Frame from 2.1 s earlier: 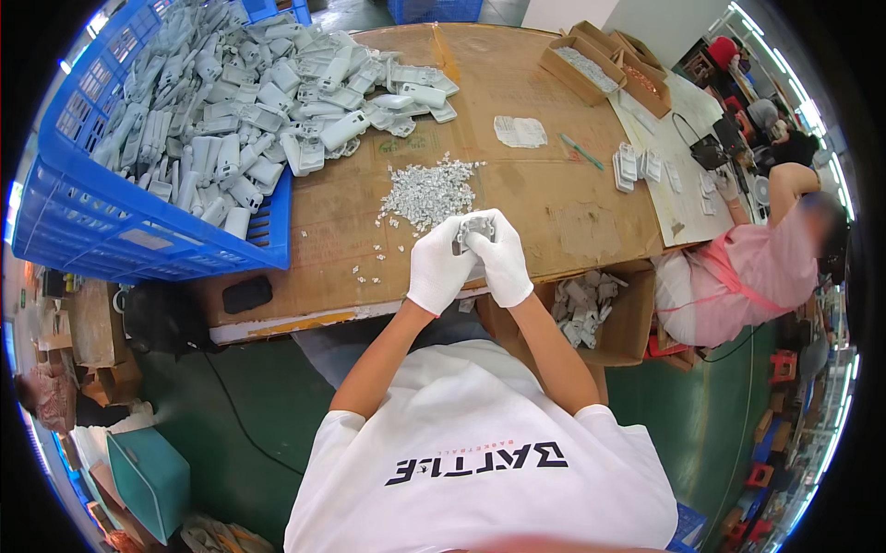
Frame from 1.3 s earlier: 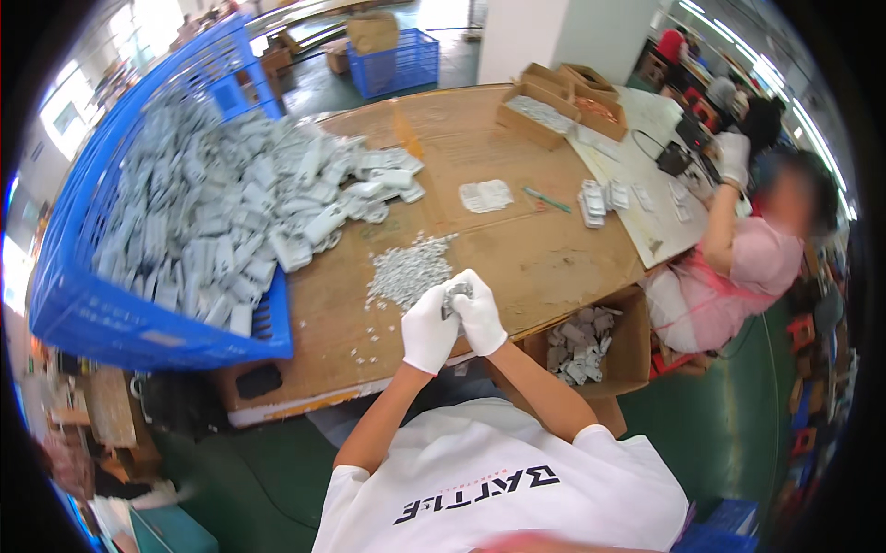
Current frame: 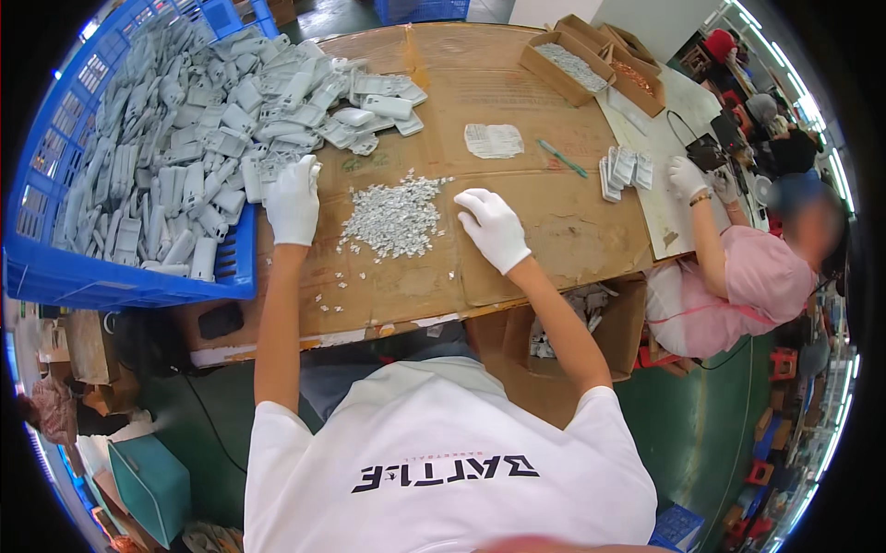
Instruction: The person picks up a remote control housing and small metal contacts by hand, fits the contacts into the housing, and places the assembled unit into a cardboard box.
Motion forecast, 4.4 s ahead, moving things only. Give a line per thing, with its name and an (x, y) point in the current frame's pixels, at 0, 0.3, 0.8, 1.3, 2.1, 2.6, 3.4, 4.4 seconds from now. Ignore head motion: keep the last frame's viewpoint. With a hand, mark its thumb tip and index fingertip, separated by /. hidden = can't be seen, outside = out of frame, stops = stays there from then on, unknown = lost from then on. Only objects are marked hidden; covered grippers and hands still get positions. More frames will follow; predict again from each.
white plastic remote housing: (281, 170) (304, 221) (338, 191) (330, 190) (315, 181) (325, 180) (326, 179) (342, 178)
left hand: (316, 171)/(311, 157) (306, 203)/(297, 182) (344, 179)/(339, 162) (348, 186)/(333, 154) (342, 180)/(328, 159) (348, 184)/(334, 164) (347, 181)/(333, 164) (361, 187)/(343, 160)
right hand: (464, 215)/(461, 203) (442, 193)/(440, 188) (453, 195)/(454, 194) (394, 163)/(393, 162) (338, 174)/(334, 167) (337, 174)/(330, 160) (338, 173)/(333, 161) (370, 199)/(374, 148)

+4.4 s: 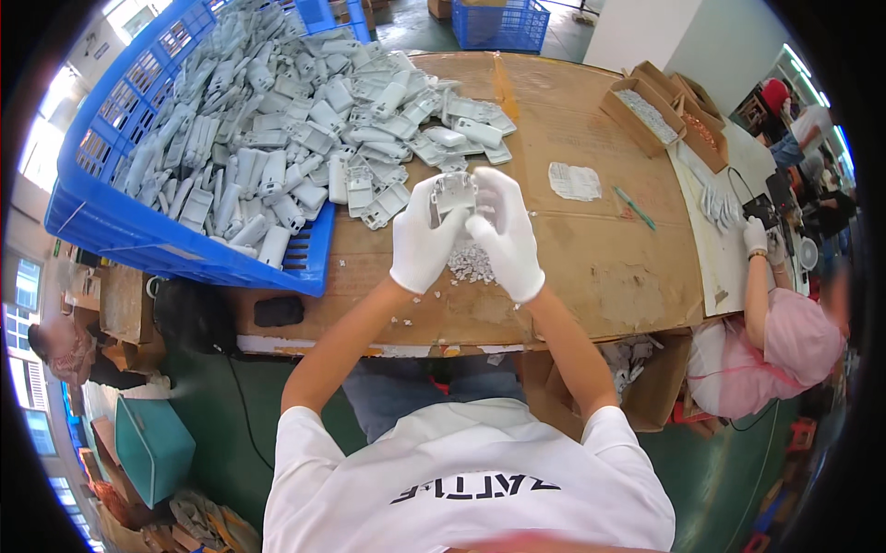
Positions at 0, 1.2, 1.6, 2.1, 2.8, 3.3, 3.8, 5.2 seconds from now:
white plastic remote housing: (454, 198) (512, 269) (700, 245) (695, 232) stops
white plastic remote housing: (386, 206) (386, 206) (399, 205) (380, 232) (378, 244) (387, 268) (456, 314) (470, 317)
left hand: (460, 209)/(445, 179) (494, 267)/(510, 265) (389, 228)/(389, 213) (371, 241)/(360, 208) (390, 246)/(388, 229) (398, 270)/(400, 258) (454, 309)/(456, 296) (474, 326)/(467, 317)
right hand: (470, 222)/(480, 174) (498, 321)/(488, 307) (692, 249)/(696, 245) (517, 251)/(522, 246) (532, 254)/(532, 249) (542, 237)/(541, 237) (541, 255)/(539, 255) (476, 308)/(472, 302)

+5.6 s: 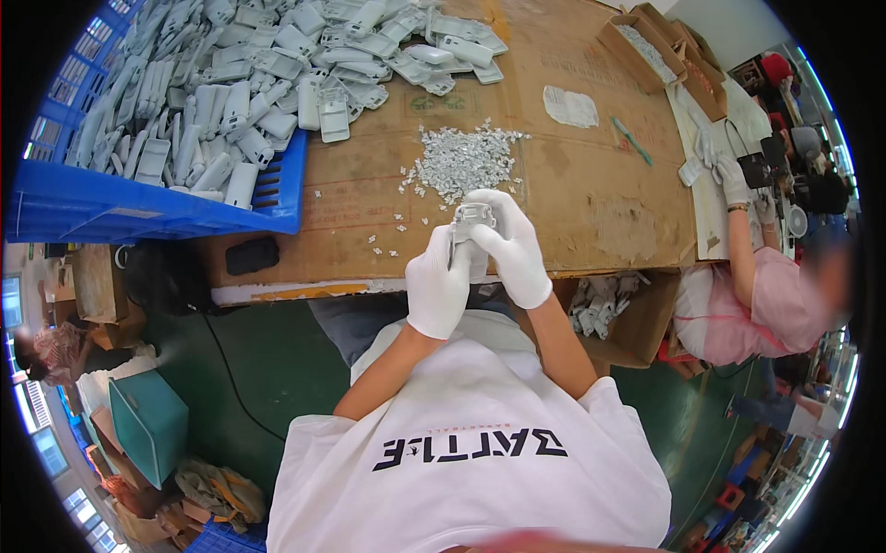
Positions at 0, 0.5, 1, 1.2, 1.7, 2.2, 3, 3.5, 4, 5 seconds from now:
white plastic remote housing: (472, 235) (487, 235) (500, 222) (504, 198) (675, 164) stops
white plastic remote housing: (334, 115) (334, 115) (334, 115) (334, 115) (334, 99) (341, 106) (453, 202) (459, 210) (470, 212) (602, 163)
left hand: (466, 245)/(462, 235) (471, 250)/(468, 237) (479, 242)/(477, 231) (487, 217)/(493, 214) (360, 111)/(344, 99) (356, 111)/(327, 108) (447, 194)/(442, 166) (457, 204)/(458, 181) (470, 207)/(468, 181) (446, 138)/(422, 103)
right hand: (480, 229)/(470, 212) (484, 235)/(477, 226) (495, 230)/(494, 212) (493, 249)/(504, 217) (658, 177)/(664, 169) (518, 144)/(511, 140) (466, 183)/(465, 176) (461, 195)/(467, 181) (471, 189)/(476, 183) (604, 147)/(602, 146)

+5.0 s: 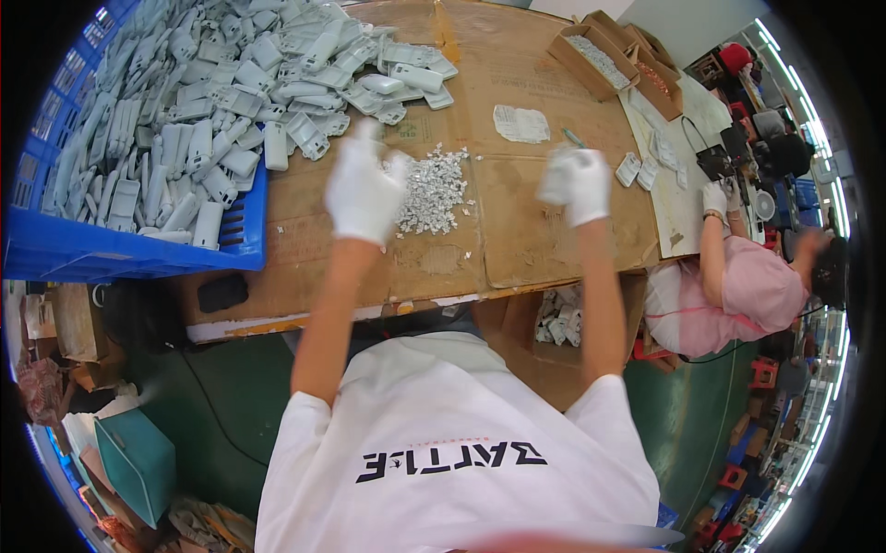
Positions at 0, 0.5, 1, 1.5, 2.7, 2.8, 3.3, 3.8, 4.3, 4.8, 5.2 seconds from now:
white plastic remote housing: (559, 178) (641, 179) (641, 179) (641, 179) (641, 179) (641, 179) (641, 179) hidden hidden hidden hidden
white plastic remote housing: hidden hidden hidden (350, 114) (409, 207) (415, 207) (422, 208) (632, 155) (625, 163) stops
white plastic remote housing: (307, 137) (333, 125) (287, 169) (287, 169) (287, 169) (287, 169) (287, 169) (316, 143) (328, 205) (332, 194) (400, 202)
left hand: (404, 164)/(381, 131) (329, 134)/(317, 131) (334, 127)/(335, 118) (351, 125)/(348, 117) (414, 204)/(408, 175) (418, 204)/(411, 176) (426, 206)/(417, 176) (324, 155)/(328, 135) (324, 179)/(327, 168) (317, 193)/(311, 181) (404, 208)/(388, 175)
right hand: (564, 161)/(562, 160) (485, 224)/(477, 217) (484, 215)/(482, 213) (447, 210)/(444, 204) (423, 187)/(423, 174) (426, 190)/(423, 175) (435, 195)/(430, 187) (624, 150)/(628, 148) (481, 193)/(479, 191) (420, 204)/(420, 198) (417, 198)/(417, 192)

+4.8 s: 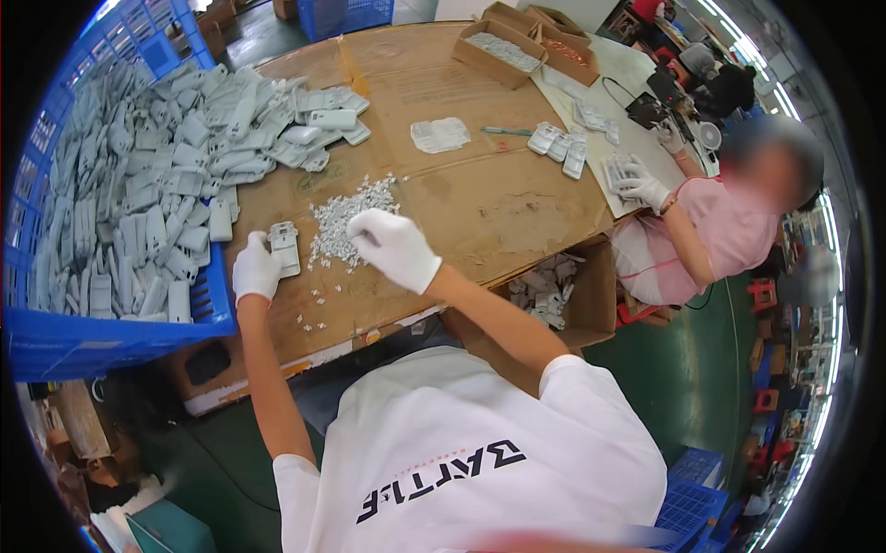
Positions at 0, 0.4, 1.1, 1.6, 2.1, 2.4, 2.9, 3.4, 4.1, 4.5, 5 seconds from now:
white plastic remote housing: (284, 249) (331, 240) (351, 244) (361, 253) (362, 261) (351, 255) (382, 238) (517, 124) (534, 148) stops
white plastic remote housing: (220, 220) (220, 220) (220, 220) (220, 220) (220, 220) (220, 220) (220, 220) (225, 211) (301, 264) (355, 284) (358, 276)
left hand: (270, 252)/(263, 242) (345, 245)/(323, 219) (358, 252)/(347, 223) (367, 249)/(357, 229) (365, 259)/(354, 234) (359, 260)/(345, 234) (342, 240)/(323, 218) (232, 200)/(227, 202) (300, 276)/(275, 231) (349, 288)/(334, 250) (364, 276)/(351, 254)
right hand: (359, 237)/(358, 231) (353, 233)/(350, 227) (368, 225)/(370, 215) (373, 236)/(374, 232) (379, 242)/(375, 238) (382, 249)/(370, 231) (399, 223)/(395, 220) (508, 129)/(510, 127) (398, 259)/(406, 255) (408, 245)/(411, 243) (370, 261)/(369, 252)

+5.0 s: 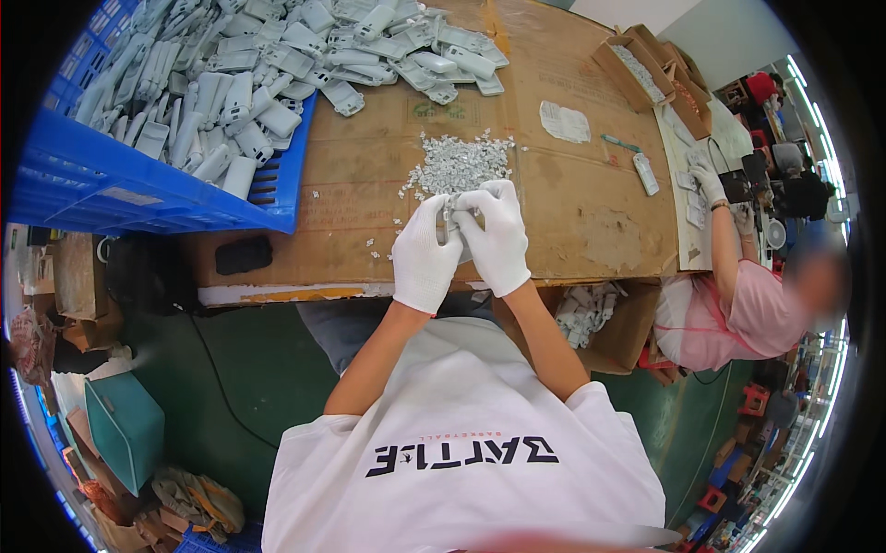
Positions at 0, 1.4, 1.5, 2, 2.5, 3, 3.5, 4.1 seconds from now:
white plastic remote housing: (457, 224) (476, 221) (475, 221) (474, 226) (469, 229) (465, 217) (488, 214) (444, 203)
left hand: (451, 225)/(446, 198) (466, 227)/(463, 199) (466, 228)/(463, 199) (465, 232)/(466, 205) (460, 238)/(457, 209) (457, 222)/(448, 191) (476, 229)/(464, 195) (441, 212)/(433, 186)
right hand: (464, 212)/(468, 203) (474, 211)/(474, 206) (474, 212)/(474, 206) (473, 214)/(469, 210) (468, 219)/(467, 215) (481, 223)/(481, 195) (496, 223)/(519, 194) (454, 209)/(462, 186)

